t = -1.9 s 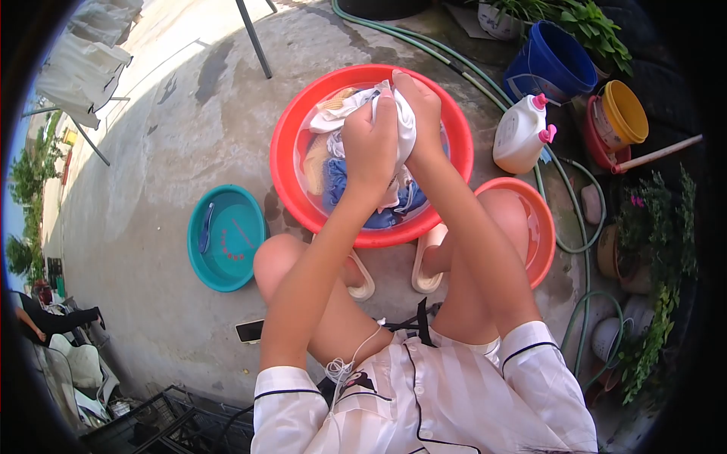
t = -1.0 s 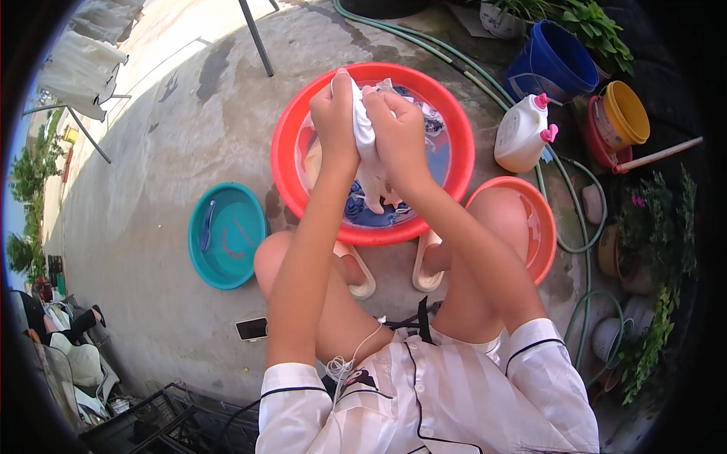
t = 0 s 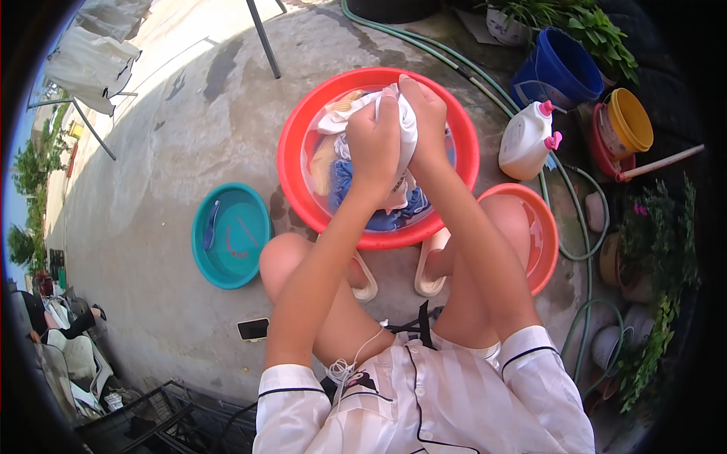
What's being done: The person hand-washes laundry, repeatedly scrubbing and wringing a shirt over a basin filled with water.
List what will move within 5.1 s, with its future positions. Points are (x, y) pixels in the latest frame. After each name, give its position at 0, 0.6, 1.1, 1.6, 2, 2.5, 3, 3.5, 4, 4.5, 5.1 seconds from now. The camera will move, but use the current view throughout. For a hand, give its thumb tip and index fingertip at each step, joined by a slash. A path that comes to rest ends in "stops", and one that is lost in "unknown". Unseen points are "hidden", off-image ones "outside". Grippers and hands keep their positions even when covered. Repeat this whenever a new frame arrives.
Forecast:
white shirt with black lettering: (403, 142) (401, 146) (403, 136) (404, 137) (407, 137) (408, 139) (401, 140) (386, 148) (378, 149) (405, 144) (399, 146)
left hand: (387, 92)/(400, 117) (384, 93)/(398, 105) (378, 86)/(396, 118) (379, 90)/(395, 120) (378, 90)/(394, 122) (381, 90)/(398, 118) (380, 88)/(395, 113) (359, 83)/(378, 110) (354, 82)/(373, 110) (390, 90)/(404, 119) (396, 159)/(384, 133)
right hand: (405, 80)/(395, 97) (403, 82)/(392, 99) (406, 77)/(395, 96) (404, 77)/(394, 98) (400, 80)/(389, 95) (401, 81)/(392, 100) (400, 82)/(389, 99) (387, 93)/(376, 112) (381, 98)/(369, 113) (409, 76)/(402, 90) (452, 59)/(444, 70)

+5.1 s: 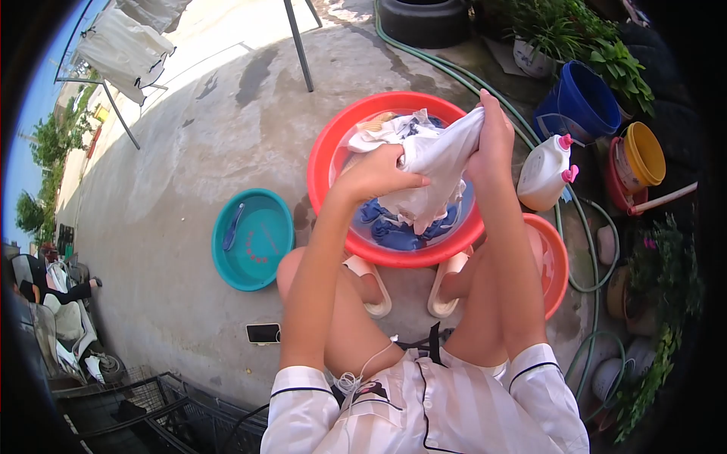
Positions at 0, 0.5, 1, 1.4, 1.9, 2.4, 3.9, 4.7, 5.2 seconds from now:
white shirt with black lettering: (432, 168) (428, 150) (412, 157) (412, 164) (425, 175) (430, 175) (436, 174) (405, 154) (383, 134)
left hand: (429, 179)/(418, 154) (388, 88)/(395, 87) (352, 75)/(364, 75) (358, 83)/(383, 93) (383, 98)/(412, 115) (411, 110)/(432, 124) (417, 107)/(435, 119) (372, 88)/(391, 94) (354, 76)/(374, 99)
right hand: (485, 93)/(477, 102) (464, 89)/(462, 104) (435, 128)/(426, 117) (402, 136)/(420, 133) (416, 115)/(425, 133) (431, 96)/(431, 124) (436, 94)/(431, 121) (382, 90)/(393, 109) (381, 111)/(387, 126)

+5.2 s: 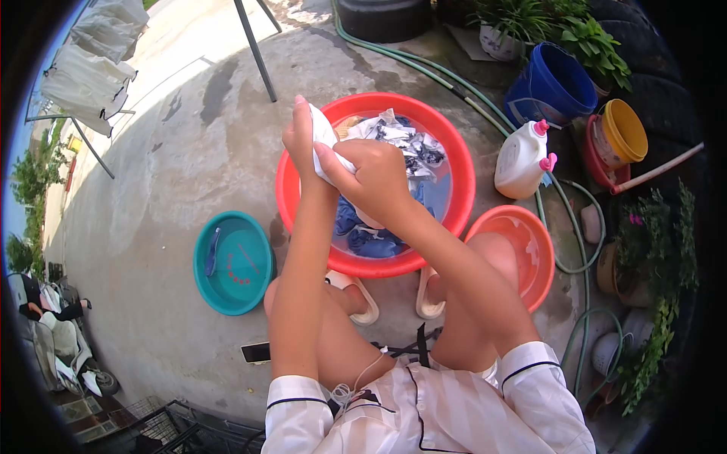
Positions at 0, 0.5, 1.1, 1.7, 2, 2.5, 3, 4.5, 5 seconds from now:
white shirt with black lettering: (335, 165) (353, 167) (354, 172) (369, 176) (348, 183) (348, 181) (364, 178) (343, 176) (338, 176)
left hand: (298, 103)/(323, 125) (315, 98)/(331, 124) (312, 100)/(335, 123) (336, 104)/(357, 135) (294, 95)/(318, 121) (302, 97)/(322, 123) (330, 100)/(349, 130) (304, 92)/(323, 116) (306, 92)/(322, 123)
right hand: (329, 144)/(339, 154) (345, 114)/(338, 140) (344, 100)/(338, 131) (357, 94)/(351, 127) (329, 120)/(329, 140) (337, 121)/(332, 146) (358, 102)/(350, 132) (336, 111)/(330, 134) (335, 118)/(329, 143)

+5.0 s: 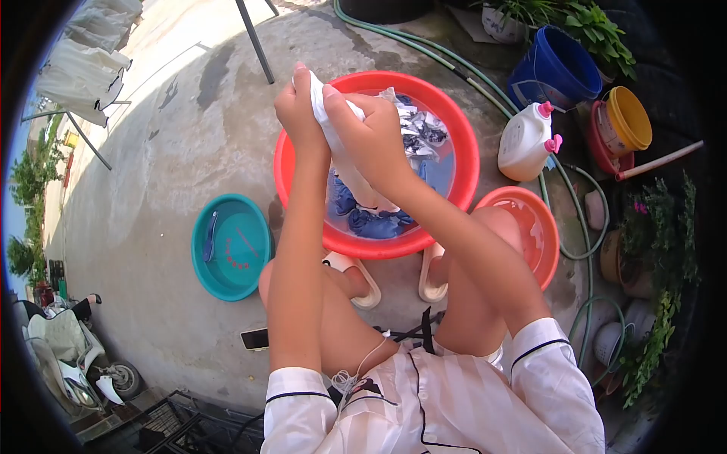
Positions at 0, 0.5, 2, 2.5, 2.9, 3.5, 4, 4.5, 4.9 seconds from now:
white shirt with black lettering: (340, 150) (342, 153) (358, 156) (347, 155) (370, 151) (384, 150) (358, 130) (368, 128) (369, 116)
left hand: (304, 63)/(321, 96) (306, 66)/(322, 98) (322, 64)/(338, 97) (310, 65)/(329, 97) (340, 69)/(351, 104) (367, 72)/(375, 108) (296, 62)/(318, 88) (326, 94)/(358, 112) (318, 96)/(338, 88)
right hand: (335, 88)/(330, 116) (338, 89)/(334, 120) (352, 73)/(342, 100) (346, 80)/(338, 109) (368, 68)/(359, 99) (378, 62)/(371, 90) (387, 51)/(377, 67) (383, 52)/(386, 41) (408, 36)/(407, 20)

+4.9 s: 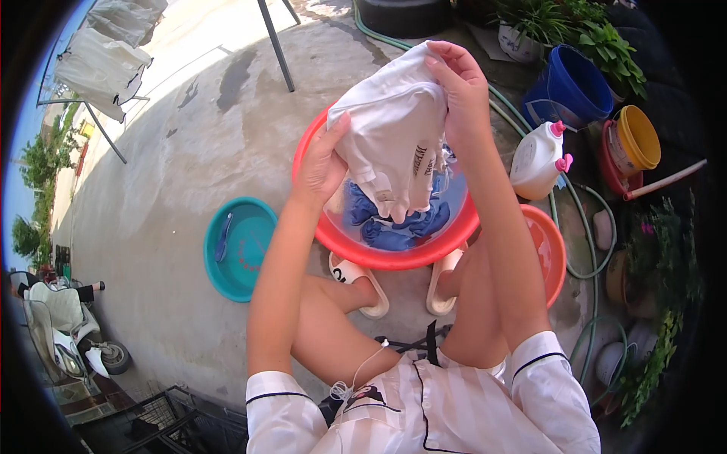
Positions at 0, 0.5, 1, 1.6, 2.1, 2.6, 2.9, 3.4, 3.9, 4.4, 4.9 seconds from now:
white shirt with black lettering: (392, 134) (368, 158) (371, 146) (373, 177) (353, 163) (356, 162) (388, 164) (395, 164) (358, 148) (343, 142) (353, 143)
left hand: (345, 112)/(363, 105) (319, 87)/(333, 87) (335, 109)/(347, 106) (318, 93)/(359, 111) (317, 100)/(340, 130) (319, 97)/(346, 115) (345, 96)/(379, 113) (363, 93)/(389, 107) (298, 74)/(319, 77) (256, 83)/(278, 79) (318, 100)/(337, 99)
right hand: (431, 60)/(431, 43) (365, 140)/(358, 122) (377, 97)/(374, 86) (343, 119)/(364, 117) (338, 142)/(337, 126) (344, 128)/(340, 110) (388, 83)/(388, 70) (391, 76)/(390, 71) (364, 103)/(361, 119) (365, 111)/(361, 110) (330, 133)/(350, 125)

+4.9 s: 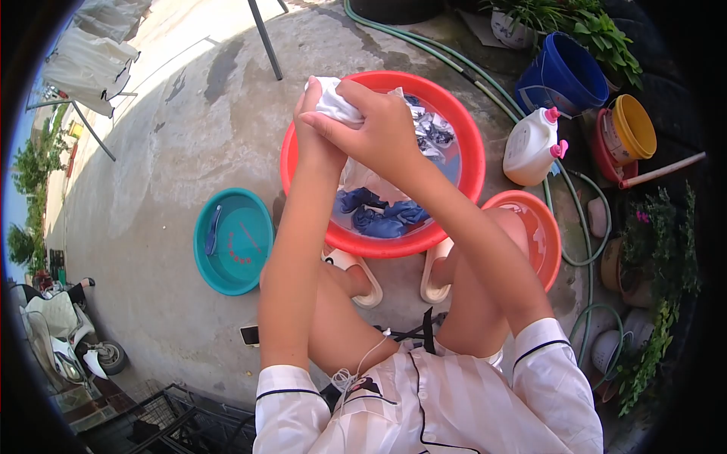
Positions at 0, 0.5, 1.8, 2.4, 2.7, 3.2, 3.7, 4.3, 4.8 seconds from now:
white shirt with black lettering: (343, 125) (387, 147) (382, 151) (387, 144) (343, 132) (353, 147) (376, 150) (374, 148) (383, 148)
left hand: (306, 82)/(326, 81) (344, 82)/(367, 83) (343, 93)/(367, 90) (354, 79)/(376, 87) (304, 77)/(324, 85) (309, 75)/(332, 87) (334, 79)/(355, 86) (339, 80)/(357, 85) (353, 83)/(367, 90)
right hand: (318, 114)/(339, 106) (375, 59)/(372, 80) (370, 73)/(374, 100) (376, 64)/(369, 88) (326, 103)/(335, 119) (341, 98)/(345, 116) (370, 71)/(364, 92) (366, 73)/(361, 94) (377, 71)/(369, 92)

